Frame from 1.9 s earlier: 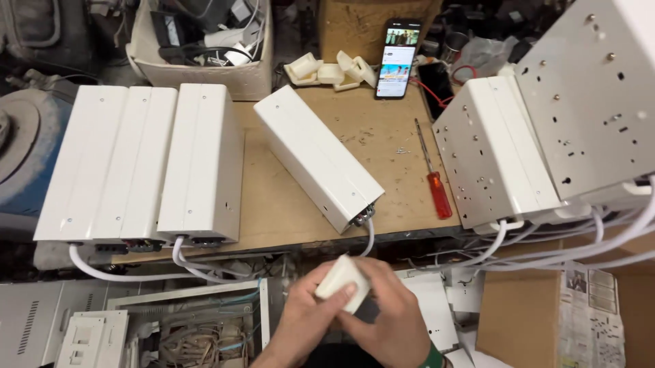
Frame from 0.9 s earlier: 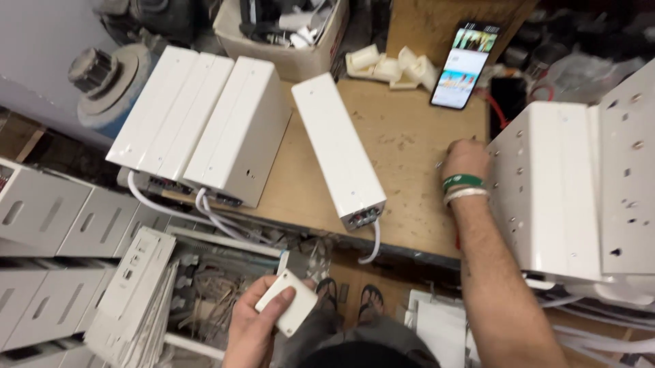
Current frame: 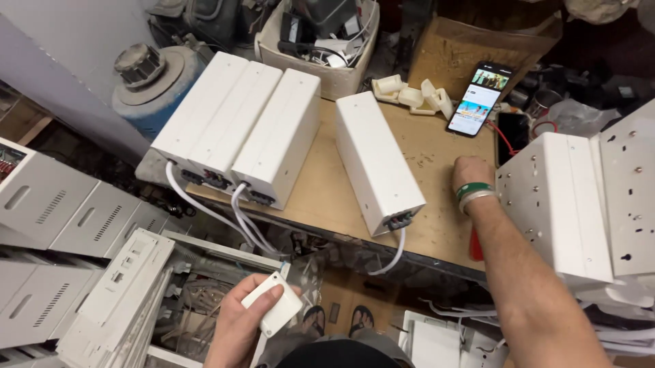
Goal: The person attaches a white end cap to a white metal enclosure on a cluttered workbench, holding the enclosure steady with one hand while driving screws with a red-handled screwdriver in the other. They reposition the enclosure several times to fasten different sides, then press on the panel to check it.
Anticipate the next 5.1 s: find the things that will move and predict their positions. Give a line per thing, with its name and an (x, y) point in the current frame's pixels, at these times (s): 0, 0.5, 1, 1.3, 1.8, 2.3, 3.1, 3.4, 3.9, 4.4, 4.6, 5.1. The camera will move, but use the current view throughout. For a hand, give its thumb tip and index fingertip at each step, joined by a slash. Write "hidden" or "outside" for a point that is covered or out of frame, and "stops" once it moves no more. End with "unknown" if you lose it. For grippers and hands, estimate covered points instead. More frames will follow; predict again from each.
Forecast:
white plastic end cap: (273, 305) (257, 298) (339, 325) (338, 313) (342, 307) (369, 290) (375, 291) (383, 298) (410, 312) (392, 270) (398, 269) (409, 273)
red-handled screwdriver: (475, 235) (475, 235) (475, 235) (475, 235) (474, 200) (422, 345) (430, 347) (432, 358) (458, 314) (456, 358) (456, 363) (461, 353)
small metal screw: hidden hidden hidden hidden (349, 280) (377, 266) (393, 276) (389, 268) (455, 214) (404, 263) (402, 272) hidden
left hand: (277, 289)/(281, 288) (265, 283)/(276, 273) (362, 317)/(371, 317) (357, 295)/(366, 296) (341, 272)/(352, 280) (370, 256)/(380, 265) (392, 270)/(391, 273) (386, 263)/(390, 264) (424, 315)/(410, 272) (405, 284)/(398, 273) (410, 283)/(402, 274) (417, 286)/(418, 271)
right hand: (466, 168)/(464, 169) (457, 193)/(456, 194) (369, 334)/(382, 323) (371, 306)/(384, 297) (455, 231)/(477, 206) outside/(434, 346) outside/(437, 346) outside/(424, 361) (430, 334)/(436, 307) outside/(463, 359) outside/(463, 367) outside/(470, 360)

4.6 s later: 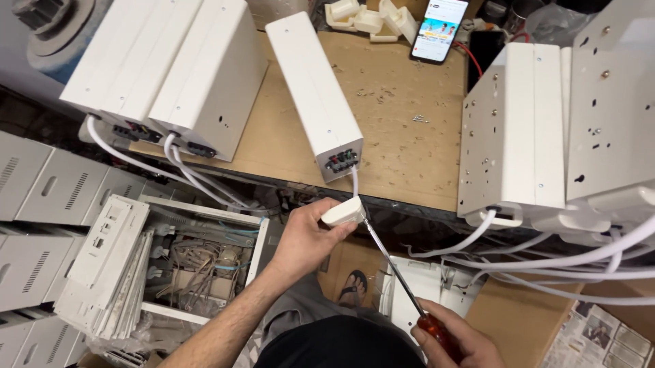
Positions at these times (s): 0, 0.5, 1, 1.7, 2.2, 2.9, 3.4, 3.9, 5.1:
white plastic end cap: (344, 213) (354, 214) (355, 187) (346, 157) (336, 146) stops
red-handled screwdriver: (414, 302) (416, 291) (408, 268) (396, 229) (394, 230) (405, 232) (408, 225) stops
white metal enclosure: (313, 95) (313, 95) (313, 95) (313, 95) (313, 95) (326, 108) (329, 112) (332, 111) (344, 101)
left hand: (354, 225)/(348, 217) (360, 228)/(363, 213) (346, 191)/(347, 188) (349, 162)/(351, 168) (348, 133)/(345, 132) (323, 36)/(300, 12) (326, 37)/(309, 30) (320, 42)/(314, 57) (335, 31)/(332, 46)
right hand: (419, 333)/(425, 305) (417, 319)/(428, 298) (411, 296)/(427, 278) (405, 262)/(411, 246) (411, 258)/(412, 266) (426, 257)/(421, 256) (433, 246)/(427, 258) (436, 249)/(428, 262) (432, 243)/(423, 251)

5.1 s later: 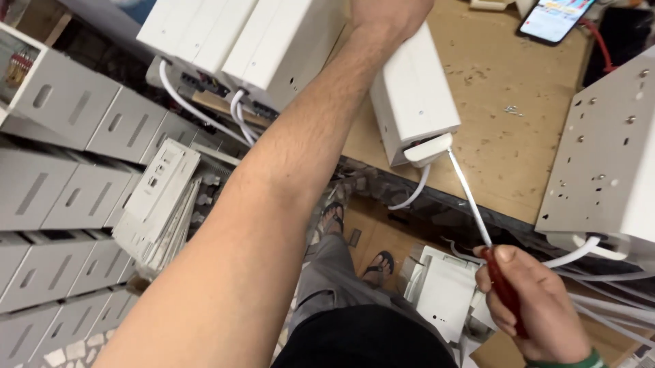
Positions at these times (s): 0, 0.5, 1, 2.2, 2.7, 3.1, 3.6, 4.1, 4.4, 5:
red-handled screwdriver: (485, 239) (476, 233) (468, 226) (473, 222) (475, 229) (471, 230) (470, 232) (470, 229) (475, 240) (462, 124)
white metal enclosure: (409, 77) hidden hidden (396, 72) (391, 69) (387, 67) (382, 64) (382, 65) (385, 65) (387, 70)
right hand: (499, 258)/(485, 263) (495, 243)/(482, 254) (477, 240)/(468, 250) (499, 233)/(481, 259) (491, 242)/(476, 254) (491, 247)/(475, 266) (471, 255)/(466, 249) (479, 245)/(478, 235) (480, 253)/(467, 256) (459, 120)/(476, 107)

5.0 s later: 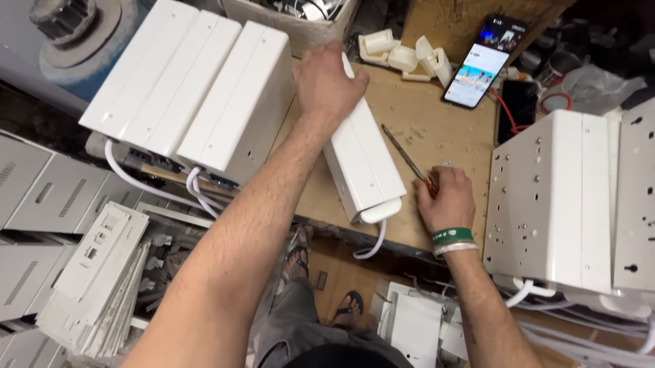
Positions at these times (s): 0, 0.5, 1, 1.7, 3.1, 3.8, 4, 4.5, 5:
right hand: (423, 181)/(435, 169) (432, 111)/(450, 118) (434, 105)/(451, 112) (428, 201)/(442, 189) (453, 161)/(452, 154) (448, 163)/(449, 160) (449, 163)/(450, 161) (451, 148)/(460, 146) (465, 88)/(502, 70)

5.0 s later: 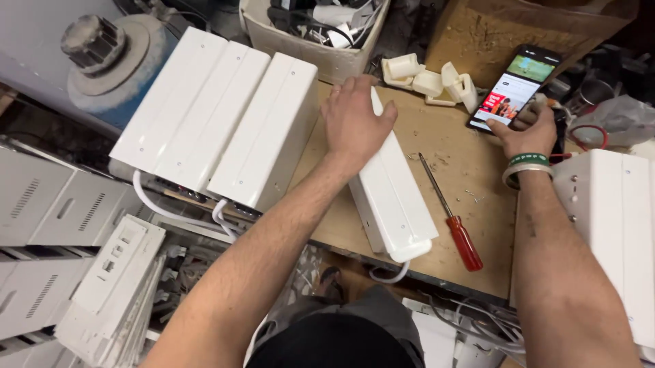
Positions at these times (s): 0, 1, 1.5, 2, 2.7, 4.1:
red-handled screwdriver: (451, 217) (451, 217) (451, 217) (451, 217) (451, 217) (453, 233)
white metal enclosure: (387, 181) (385, 184) (384, 184) (385, 183) (386, 182) (387, 167)
left hand: (390, 110)/(372, 86) (391, 109)/(378, 90) (391, 110)/(378, 91) (391, 110)/(378, 91) (392, 109)/(379, 90) (408, 119)/(414, 105)
right hand: (491, 121)/(530, 105) (506, 115)/(505, 120) (502, 116)/(503, 121) (494, 122)/(501, 118) (494, 119)/(503, 115) (456, 256)/(466, 249)

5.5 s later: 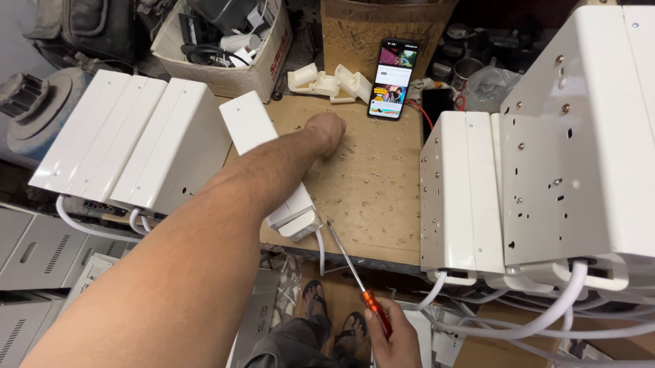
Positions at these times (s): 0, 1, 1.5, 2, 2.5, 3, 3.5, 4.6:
white plastic end cap: (299, 226) (299, 226) (299, 226) (299, 226) (299, 226) (299, 226) (292, 226) (269, 232)
red-handled screwdriver: (364, 290) (380, 303) (363, 348) (361, 345) (357, 347) (334, 343) (311, 336) (291, 317)
small metal screw: hidden (350, 218) (303, 269) (308, 266) (310, 270) (310, 256) (292, 245) (301, 235)
left hand: (324, 151)/(334, 137) (341, 213)/(345, 211) (294, 263)/(306, 268) (300, 260)/(311, 265) (304, 265)/(310, 270) (286, 255)/(302, 251) (277, 236)/(295, 234) (263, 239)/(280, 239)
right hand: (369, 313)/(372, 302) (382, 321)/(380, 308) outside/(395, 353) (389, 366)/(393, 350) (386, 367)/(388, 352) (366, 354)/(359, 354) (347, 342)/(343, 340) (340, 320)/(341, 315)

